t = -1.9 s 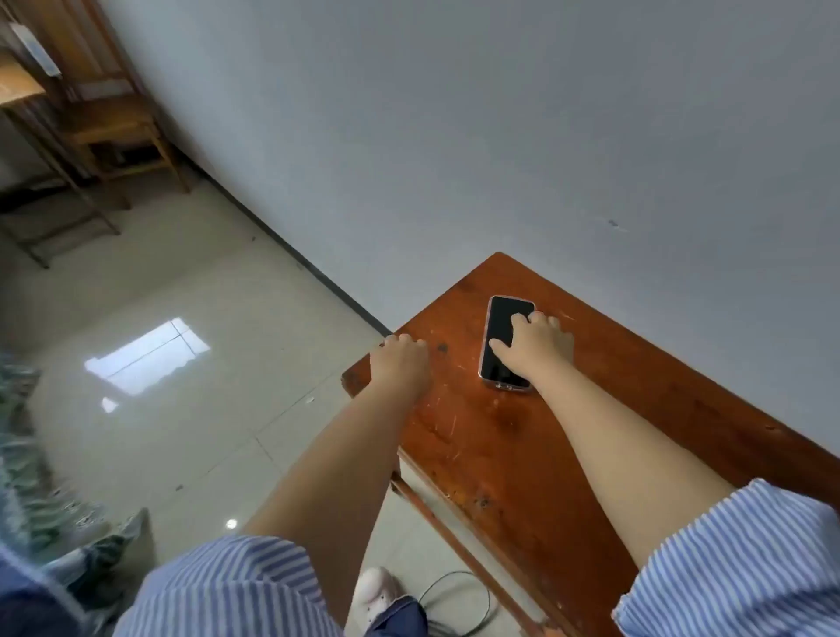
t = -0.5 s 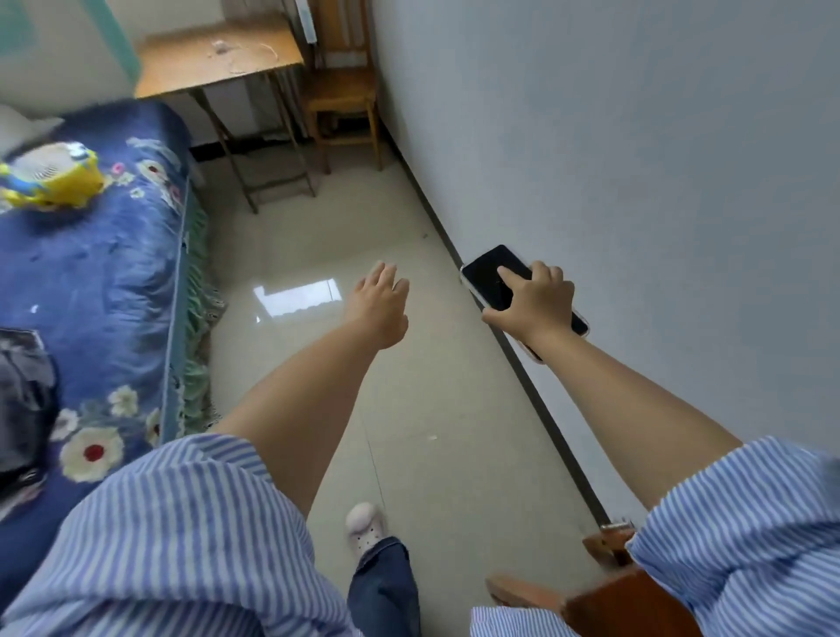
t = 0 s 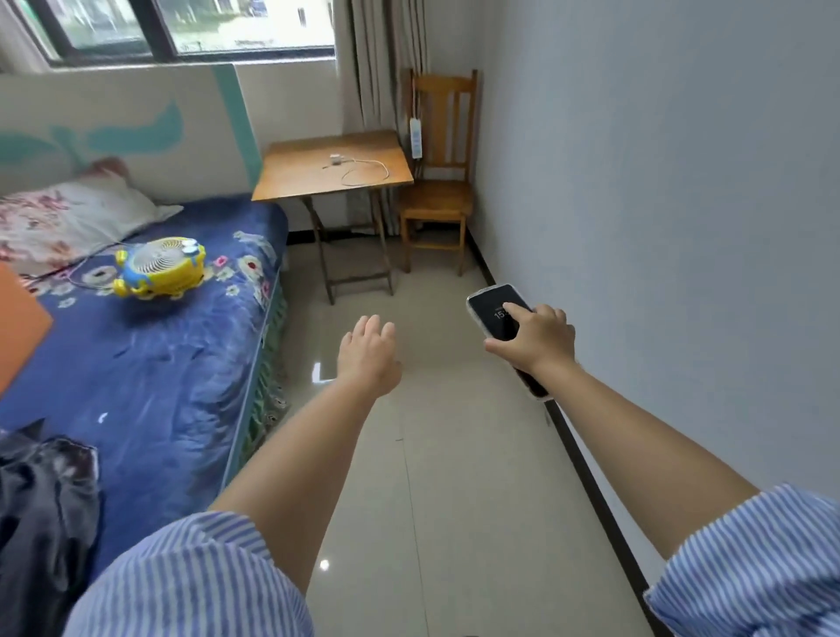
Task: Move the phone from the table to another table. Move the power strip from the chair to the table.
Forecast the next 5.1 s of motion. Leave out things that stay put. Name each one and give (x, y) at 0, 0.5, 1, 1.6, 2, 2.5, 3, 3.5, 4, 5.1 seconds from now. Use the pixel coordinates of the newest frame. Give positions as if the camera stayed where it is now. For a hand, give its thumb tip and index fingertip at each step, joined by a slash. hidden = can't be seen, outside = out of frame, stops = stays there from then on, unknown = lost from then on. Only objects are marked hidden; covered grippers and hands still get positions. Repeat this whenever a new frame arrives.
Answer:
black smartphone in clear case: (517, 341) (445, 186) (382, 126) (333, 123) (302, 145) (287, 171) stops
left hand: (387, 357)/(385, 332) (357, 192)/(349, 176) (320, 134)/(313, 127) (283, 136)/(276, 134) (266, 159)/(261, 160) (274, 193)/(261, 188) (274, 195)/(261, 190) (297, 149)/(295, 146) (359, 108)/(359, 103) (412, 88)/(408, 92)
right hand: (487, 339)/(504, 304) (427, 183)/(435, 167) (365, 123)/(373, 110) (321, 122)/(326, 117) (292, 145)/(297, 143) (278, 174)/(281, 169) (280, 181)/(281, 174) (309, 143)/(309, 138) (381, 100)/(383, 93) (427, 78)/(425, 75)

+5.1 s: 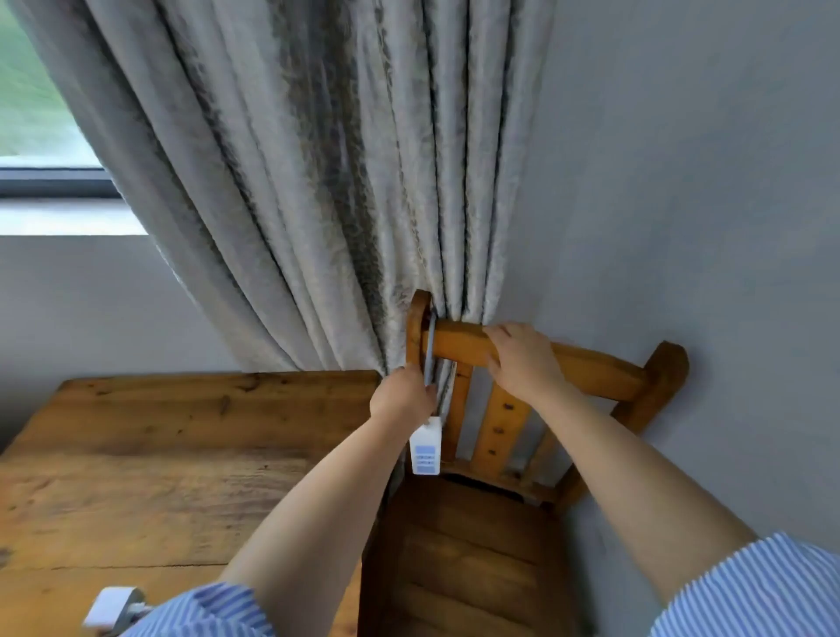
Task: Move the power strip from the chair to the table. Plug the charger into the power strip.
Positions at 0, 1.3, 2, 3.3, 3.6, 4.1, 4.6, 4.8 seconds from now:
white power strip: (425, 445) (332, 470) (136, 549) (223, 500) stops
white charger adapter: (113, 608) (113, 608) (113, 608) (113, 608) (113, 608) (113, 608) (96, 607) (143, 576)
left hand: (428, 380)/(414, 375) (370, 307)/(361, 330) (142, 461)/(167, 447) (206, 518)/(214, 487) (150, 578)/(161, 539) outside outside outside
right hand: (486, 352)/(484, 324) (474, 379)/(467, 352) (240, 460)/(246, 495) (336, 486)/(343, 484) (334, 508)/(338, 490) (128, 615)/(139, 575) (93, 630)/(119, 588) (139, 599)/(162, 559)

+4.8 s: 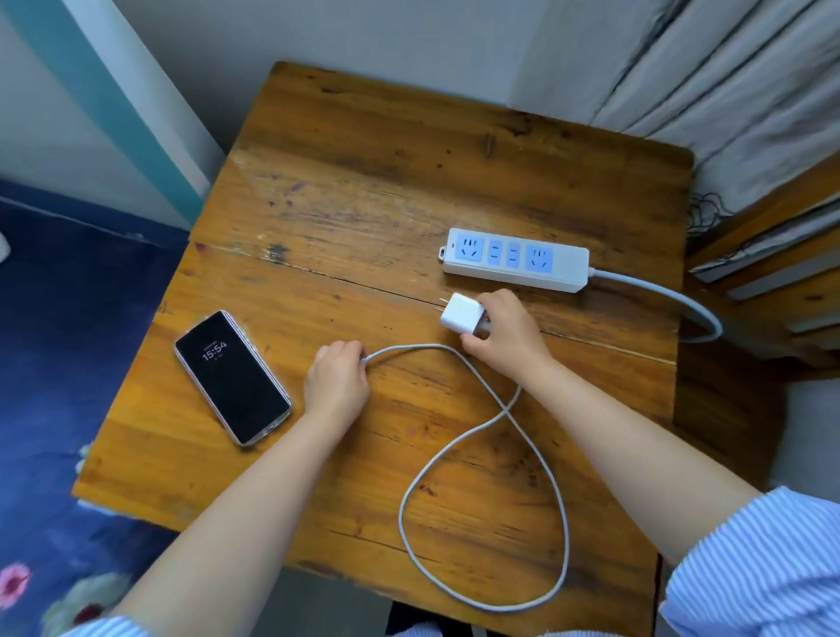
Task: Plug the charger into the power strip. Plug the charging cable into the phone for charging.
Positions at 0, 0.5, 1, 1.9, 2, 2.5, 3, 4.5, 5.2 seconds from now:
black smartphone in clear case: (232, 378) (232, 378) (232, 378) (232, 378) (232, 378) (232, 378) (232, 378) (239, 384) (300, 385)
white charger adapter: (462, 314) (539, 254) (522, 248) hidden hidden hidden (524, 241) stops
white charging cable: (483, 473) (522, 429) (527, 412) (524, 416) (525, 416) (527, 432) (510, 437) (511, 448) (504, 471)
left hand: (359, 355)/(360, 357) (415, 313)/(414, 311) (416, 316)/(416, 309) (418, 314)/(415, 305) (418, 312)/(415, 305) (393, 349)/(392, 343) (327, 402)/(322, 387) (235, 412)/(287, 354) (302, 423)/(324, 334)
right hand: (460, 335)/(472, 304) (544, 263)/(542, 236) (527, 249)/(522, 240) (518, 254)/(510, 251) (516, 253)/(509, 250) (524, 260)/(515, 248) (373, 402)/(370, 394) (385, 413)/(383, 408) (364, 388)/(368, 381)

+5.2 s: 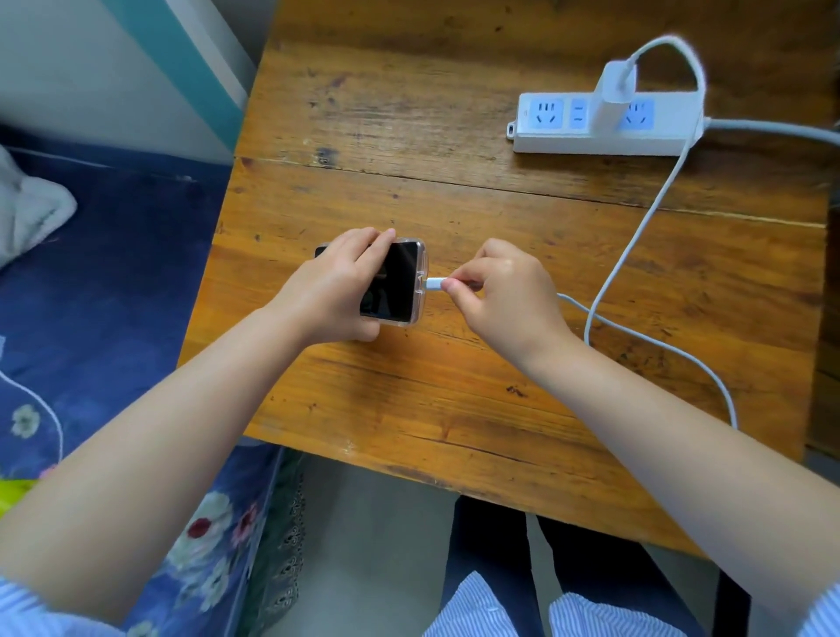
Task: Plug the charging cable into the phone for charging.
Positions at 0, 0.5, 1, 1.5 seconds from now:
left hand: (373, 325)/(386, 225) (382, 321)/(394, 223) (386, 326)/(406, 232) (388, 313)/(410, 227)
right hand: (441, 267)/(443, 265) (449, 271)/(452, 275) (449, 287)/(456, 297) (470, 291)/(465, 284)

